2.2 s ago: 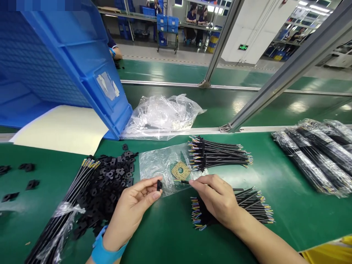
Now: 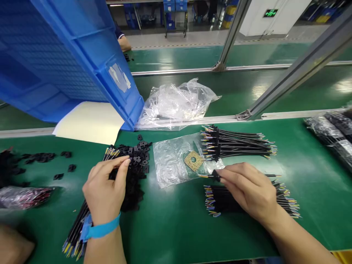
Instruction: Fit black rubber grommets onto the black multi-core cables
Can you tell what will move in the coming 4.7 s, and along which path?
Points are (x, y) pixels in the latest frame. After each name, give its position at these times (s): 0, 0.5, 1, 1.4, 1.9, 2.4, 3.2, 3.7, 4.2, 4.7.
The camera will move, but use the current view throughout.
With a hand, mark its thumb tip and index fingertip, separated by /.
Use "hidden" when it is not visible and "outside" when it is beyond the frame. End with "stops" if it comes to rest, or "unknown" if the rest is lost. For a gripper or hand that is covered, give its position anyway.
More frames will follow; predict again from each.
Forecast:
black rubber grommet: (216, 175) (233, 135) hidden hidden hidden hidden hidden hidden hidden hidden
black multi-core cable: (240, 176) (265, 144) hidden hidden hidden hidden hidden hidden hidden hidden
black rubber grommet: hidden hidden (151, 161) (154, 164) (157, 165) (156, 165) (173, 172) (181, 180) (186, 183) (193, 194)
black multi-core cable: hidden hidden hidden hidden hidden (233, 172) (232, 175) (225, 184) (227, 187) (227, 192)
left hand: (131, 162)/(131, 156) (147, 168)/(145, 165) (150, 166)/(149, 159) (154, 167)/(153, 162) (156, 168)/(156, 163) (157, 169)/(156, 163) (176, 172)/(172, 170) (184, 180)/(181, 177) (189, 187)/(185, 181) (193, 196)/(194, 191)
right hand: (224, 177)/(217, 175) (242, 140)/(232, 136) (227, 173)/(225, 171) (230, 206)/(229, 205) (233, 207)/(231, 207) (210, 167)/(205, 169) (215, 172)/(204, 167) (213, 184)/(200, 178) (216, 195)/(202, 186) (208, 196)/(202, 191)

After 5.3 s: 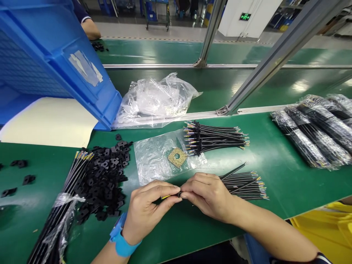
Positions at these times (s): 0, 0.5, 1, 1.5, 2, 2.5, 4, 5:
black rubber grommet: (179, 194) (181, 188) (177, 195) (189, 182) (202, 134) hidden hidden hidden
black multi-core cable: (206, 188) (206, 185) (204, 187) (210, 179) (224, 137) hidden hidden hidden
black multi-core cable: hidden hidden hidden hidden hidden hidden (212, 165) (205, 189)
left hand: (181, 195)/(184, 192) (161, 195)/(160, 183) (177, 198)/(175, 195) (144, 206)/(145, 194) unknown
right hand: (183, 193)/(181, 195) (191, 189)/(185, 185) (186, 196)/(181, 191) (200, 180)/(192, 180) (211, 136)/(204, 134) (213, 188)/(210, 186) (195, 163)/(190, 161) (197, 196)/(183, 187)

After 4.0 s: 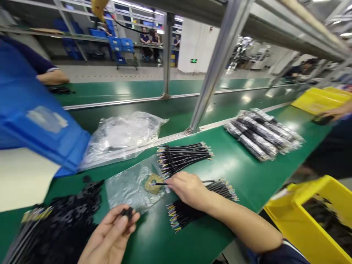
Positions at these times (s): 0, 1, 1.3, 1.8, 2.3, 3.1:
black rubber grommet: hidden (131, 214) (136, 218) (145, 221) (153, 230) (150, 234)
black multi-core cable: (184, 183) (173, 208) (179, 204) (181, 211) (180, 220) (175, 221)
right hand: (169, 186)/(165, 185) (167, 217)/(154, 213) (169, 213)/(158, 209) (168, 223)/(159, 217) (158, 225)/(157, 227) (156, 230)/(154, 233)

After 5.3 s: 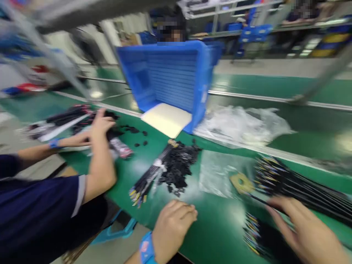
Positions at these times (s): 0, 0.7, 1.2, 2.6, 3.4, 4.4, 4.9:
black rubber grommet: hidden (219, 186) (227, 191) (236, 213) (247, 222) (290, 158) hidden
black multi-core cable: (286, 213) (292, 221) (306, 240) (305, 256) (308, 259) (333, 179) hidden
left hand: (198, 218)/(200, 217) (221, 188)/(213, 183) (231, 190)/(222, 189) (237, 216)/(234, 210) (245, 223)/(247, 221) (228, 195)/(218, 182) (199, 175)/(198, 170)
right hand: (268, 208)/(264, 205) (262, 198)/(257, 198) (273, 211)/(259, 196) (265, 229)/(258, 218) (258, 226)/(249, 221) (307, 165)/(294, 160) (300, 260)/(287, 244)

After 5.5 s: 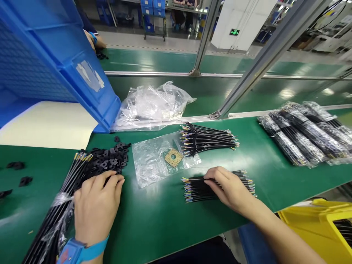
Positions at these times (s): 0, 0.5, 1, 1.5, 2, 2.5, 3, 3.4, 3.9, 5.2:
black rubber grommet: hidden (134, 174) (145, 178) (147, 177) (151, 180) (156, 182) (156, 182) (157, 181) (158, 182) (158, 184)
black multi-core cable: (216, 177) (206, 168) (206, 170) (197, 176) (196, 181) (199, 181) (201, 181) (199, 181) (202, 183) (196, 187)
left hand: (120, 179)/(122, 179) (136, 175)/(132, 171) (145, 180)/(144, 173) (147, 179)/(145, 171) (148, 180)/(152, 175) (155, 184)/(154, 178) (157, 181)/(156, 178) (156, 182)/(156, 178) (156, 181)/(157, 178) (158, 184)/(158, 180)
right hand: (208, 179)/(205, 182) (196, 166)/(187, 166) (196, 165)/(186, 161) (192, 179)/(176, 171) (189, 185)/(171, 178) (191, 184)/(175, 178) (185, 190)/(176, 183) (189, 188)/(177, 180) (192, 185)/(179, 181) (193, 189)/(176, 189)

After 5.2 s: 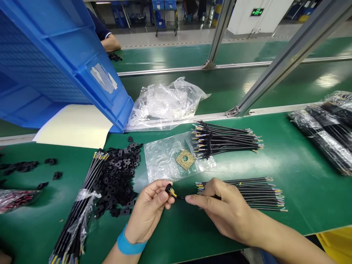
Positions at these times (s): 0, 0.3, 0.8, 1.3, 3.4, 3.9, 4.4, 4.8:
black rubber grommet: (169, 189) (172, 190) (178, 202) (185, 209) hidden hidden hidden hidden
black multi-core cable: (212, 197) (215, 195) (215, 203) (216, 208) hidden hidden hidden hidden
left hand: (169, 190)/(170, 184) (173, 190)/(173, 185) (183, 208)/(178, 198) (191, 218)/(188, 207) (133, 236)/(127, 214) (134, 230)/(132, 219) (126, 221)/(135, 209) (156, 175)/(153, 167)
right hand: (208, 198)/(189, 197) (210, 204)/(191, 197) (198, 204)/(191, 198) (192, 209)/(188, 209) unknown

